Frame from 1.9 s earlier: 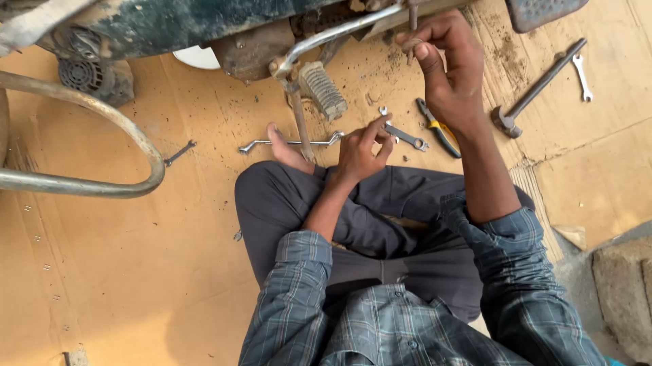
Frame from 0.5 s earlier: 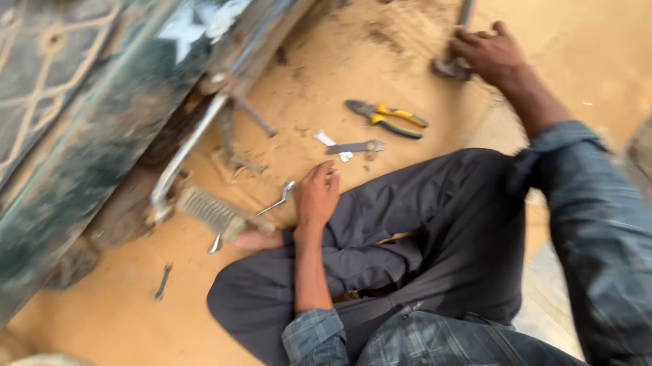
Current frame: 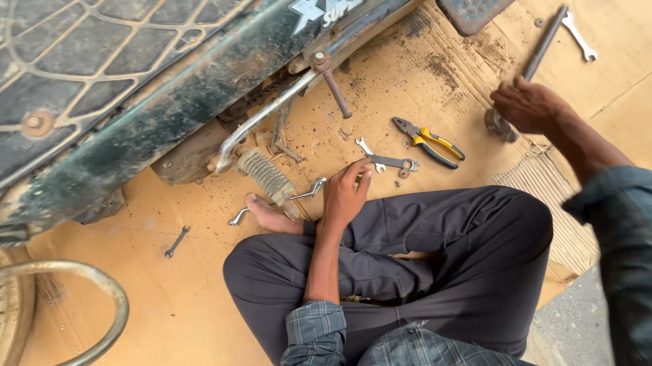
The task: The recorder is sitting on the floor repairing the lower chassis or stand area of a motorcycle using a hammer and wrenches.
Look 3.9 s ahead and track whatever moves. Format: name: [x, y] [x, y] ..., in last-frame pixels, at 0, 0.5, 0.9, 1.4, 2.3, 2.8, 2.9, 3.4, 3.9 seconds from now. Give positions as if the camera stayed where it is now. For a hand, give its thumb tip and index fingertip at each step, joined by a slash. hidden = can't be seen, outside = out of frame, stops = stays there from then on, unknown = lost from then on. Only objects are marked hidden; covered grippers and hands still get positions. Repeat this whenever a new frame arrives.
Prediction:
claw hammer with metal handle: [527, 74] [486, 116] [433, 225] [338, 188] [338, 163] [340, 175] [358, 165] [360, 165] [354, 163]
left hand: [371, 172]/[368, 160] [386, 133]/[342, 92] [397, 279]/[423, 256] [349, 265]/[364, 261] [290, 260]/[293, 257] [294, 260]/[298, 261] [293, 261]/[297, 261] [296, 255]/[300, 255] [302, 262]/[303, 262]
right hand: [520, 104]/[513, 102] [491, 144]/[501, 139] [411, 167]/[419, 162] [340, 192]/[340, 204] [321, 137]/[343, 166] [325, 155]/[349, 174] [341, 148]/[360, 187] [341, 153]/[362, 188] [343, 135]/[362, 175]

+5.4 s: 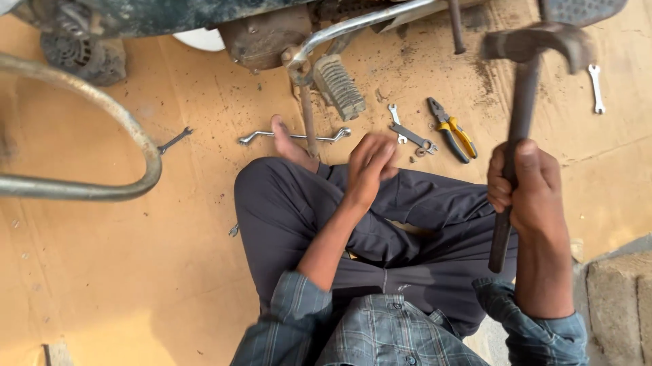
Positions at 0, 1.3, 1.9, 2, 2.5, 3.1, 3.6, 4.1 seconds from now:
claw hammer with metal handle: [519, 127] [455, 89] [554, 49] [541, 54] [564, 50] [579, 50] [582, 54] [550, 61]
chrome kick-start lever: [362, 21] [352, 21] [364, 23] [366, 20] [368, 22] [367, 23] [363, 23] [377, 31]
left hand: [389, 144]/[395, 145] [457, 26]/[466, 49] [453, 31]/[472, 41] [456, 34]/[471, 45] [464, 38]/[469, 46] [462, 41]/[471, 57] [461, 39]/[472, 56] [476, 48]/[479, 70]
right hand: [528, 143]/[494, 166] [450, 76]/[442, 98] [541, 64]/[502, 101] [513, 79]/[490, 109] [544, 70]/[514, 118] [554, 69]/[523, 106] [598, 63]/[544, 95] [516, 92]/[505, 122]

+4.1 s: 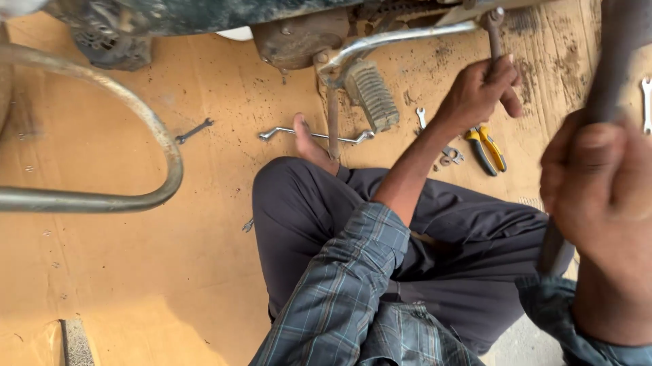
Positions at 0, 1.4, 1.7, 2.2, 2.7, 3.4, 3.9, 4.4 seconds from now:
claw hammer with metal handle: [603, 102] [542, 115] [578, 133] [574, 153] [585, 137] [528, 131] [470, 119] [485, 120]
chrome kick-start lever: [405, 35] [392, 49] [389, 40] [392, 21] [393, 17] [392, 23] stops
left hand: [512, 62]/[513, 85] [504, 69]/[503, 76] [487, 61]/[506, 41] [522, 33]/[542, 31] [501, 52]/[514, 65] [510, 40]/[507, 60] [505, 36]/[508, 56] [500, 38]/[502, 62]
right hand: [559, 133]/[540, 160] [541, 129]/[519, 154] [523, 148]/[521, 157] [546, 147]/[540, 164] [560, 143]/[553, 162] [512, 144]/[508, 154] [458, 122]/[447, 124] [488, 110]/[468, 126]

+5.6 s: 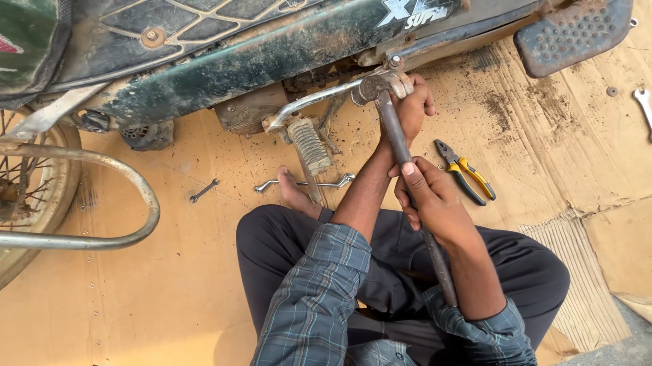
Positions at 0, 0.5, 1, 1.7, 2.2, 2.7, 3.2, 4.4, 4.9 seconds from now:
claw hammer with metal handle: [406, 168] [428, 157] [411, 132] [421, 140] [424, 141] [449, 137] [427, 147] [403, 153] [414, 133]
chrome kick-start lever: [328, 93] [345, 89] [342, 93] [341, 99] [343, 97] [350, 97] [344, 93] stops
left hand: [425, 91]/[426, 102] [432, 84]/[432, 100] [430, 100]/[436, 103] [434, 97]/[435, 103] [431, 96]/[431, 102] [435, 102]/[436, 111] [436, 89]/[439, 102] [410, 103]/[418, 102] [410, 97]/[423, 101]
right hand: [408, 165]/[391, 176] [425, 169]/[415, 173] [398, 157]/[399, 168] [415, 133]/[417, 162] [413, 135]/[419, 163] [441, 129]/[443, 159] [418, 141]/[421, 170] [398, 146]/[407, 164] [401, 138]/[413, 164]

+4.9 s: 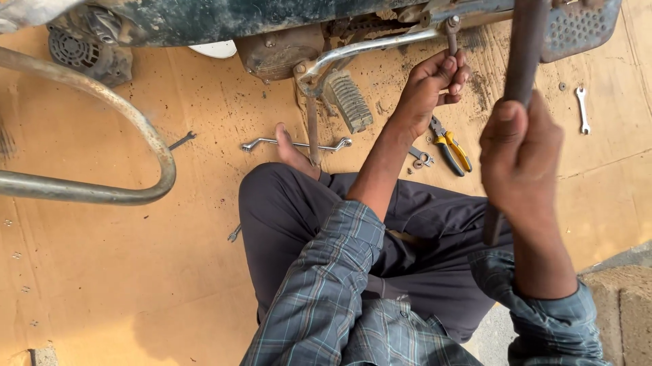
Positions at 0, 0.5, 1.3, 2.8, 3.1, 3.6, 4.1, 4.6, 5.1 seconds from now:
claw hammer with metal handle: [517, 97] [542, 94] [537, 84] [514, 106] [448, 129] [483, 103] [489, 102] [470, 110] [478, 109]
chrome kick-start lever: [375, 44] [374, 38] [369, 47] [368, 60] [364, 57] [362, 64] [354, 69] [348, 72] [350, 73]
left hand: [456, 57]/[468, 64] [456, 59]/[472, 61] [448, 63]/[461, 67] [436, 76]/[446, 78] [435, 79]/[445, 81] [428, 85]/[437, 87] [416, 93]/[424, 98] [405, 99]/[411, 102] [406, 98]/[411, 102]
right hand: [507, 101]/[494, 133] [520, 110]/[504, 138] [523, 95]/[504, 119] [512, 98]/[499, 129] [441, 116]/[440, 138] [474, 110]/[464, 132] [487, 109]/[467, 133] [463, 120]/[449, 144] [477, 106]/[455, 136]

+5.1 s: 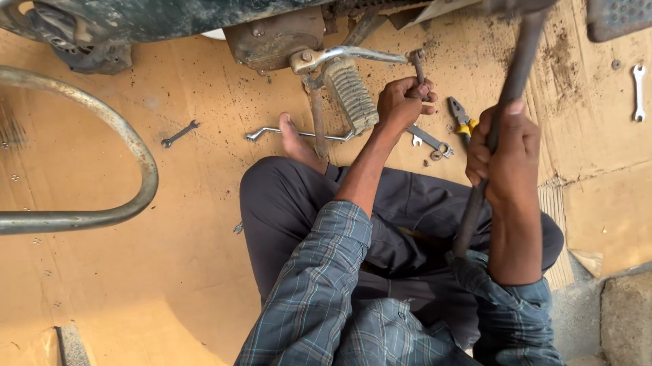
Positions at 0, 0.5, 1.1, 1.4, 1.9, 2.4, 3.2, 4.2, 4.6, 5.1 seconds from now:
claw hammer with metal handle: [506, 105] [510, 105] [497, 103] [487, 115] [448, 136] [438, 140] [420, 130] [409, 129] [395, 148] [386, 153]
chrome kick-start lever: [363, 53] [361, 54] [360, 52] [358, 52] [345, 58] [343, 60] [335, 65] [306, 58] [309, 56] [307, 52]
left hand: [425, 82]/[431, 87] [417, 87]/[423, 90] [420, 83]/[428, 87] [417, 84]/[425, 87] [407, 93]/[413, 97] [394, 95]/[400, 99] [378, 104]/[386, 106] [358, 106]/[362, 114] stops
right hand: [505, 102]/[476, 136] [508, 103]/[480, 132] [493, 99]/[466, 128] [493, 101]/[472, 132] [451, 122]/[440, 152] [439, 118]/[431, 150] [417, 113]/[408, 139] [415, 108]/[402, 137] [390, 124]/[382, 152] [382, 131]/[377, 160]

